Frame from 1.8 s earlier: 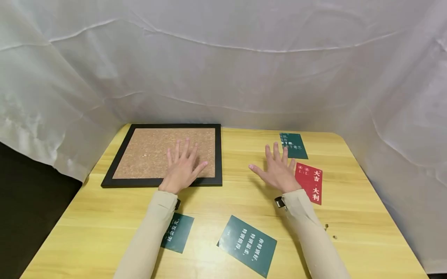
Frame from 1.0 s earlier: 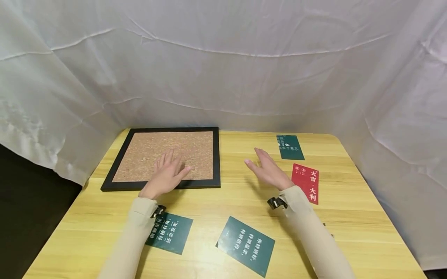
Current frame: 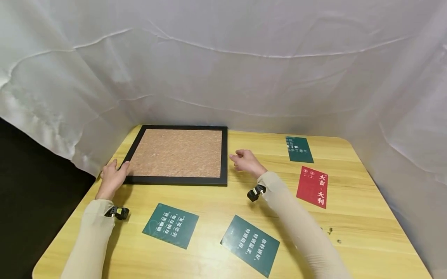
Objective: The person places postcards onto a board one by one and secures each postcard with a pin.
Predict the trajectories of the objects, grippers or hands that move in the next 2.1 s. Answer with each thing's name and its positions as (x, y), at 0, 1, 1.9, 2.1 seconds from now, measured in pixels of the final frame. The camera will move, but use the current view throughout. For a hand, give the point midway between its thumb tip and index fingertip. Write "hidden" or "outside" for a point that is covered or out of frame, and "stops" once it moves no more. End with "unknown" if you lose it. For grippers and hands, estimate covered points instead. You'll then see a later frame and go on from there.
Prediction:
left hand: (122, 160) (123, 168) (125, 168) (129, 169)
right hand: (235, 153) (222, 165) (222, 165) (226, 166)

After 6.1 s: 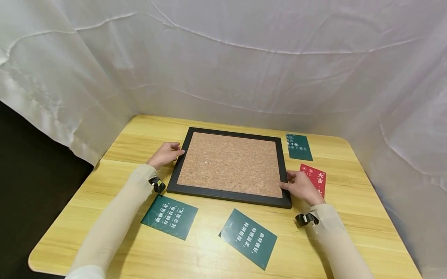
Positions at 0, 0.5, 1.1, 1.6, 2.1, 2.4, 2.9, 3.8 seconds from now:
right hand: (283, 178) (283, 178) (283, 178) (283, 178) (295, 163) (307, 152) (315, 145) (308, 150)

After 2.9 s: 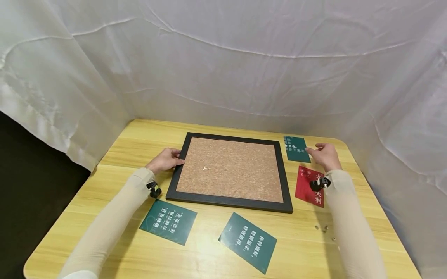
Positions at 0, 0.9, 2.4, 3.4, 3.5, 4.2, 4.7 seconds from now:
right hand: (313, 147) (306, 152) (303, 157) stops

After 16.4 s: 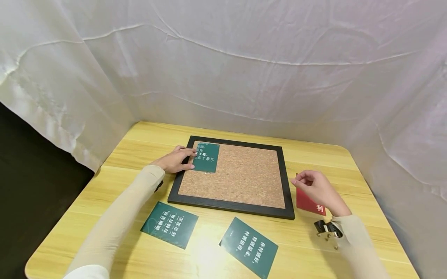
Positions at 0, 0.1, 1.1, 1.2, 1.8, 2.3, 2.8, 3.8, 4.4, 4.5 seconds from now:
small brass thumbtack: hidden hidden hidden hidden hidden (321, 234) (318, 223) (294, 187) (284, 176) (281, 172)
right hand: (294, 182) (296, 184) (319, 232) (319, 234) (320, 239) (321, 235) (320, 226) (295, 190) (285, 177) (283, 173)

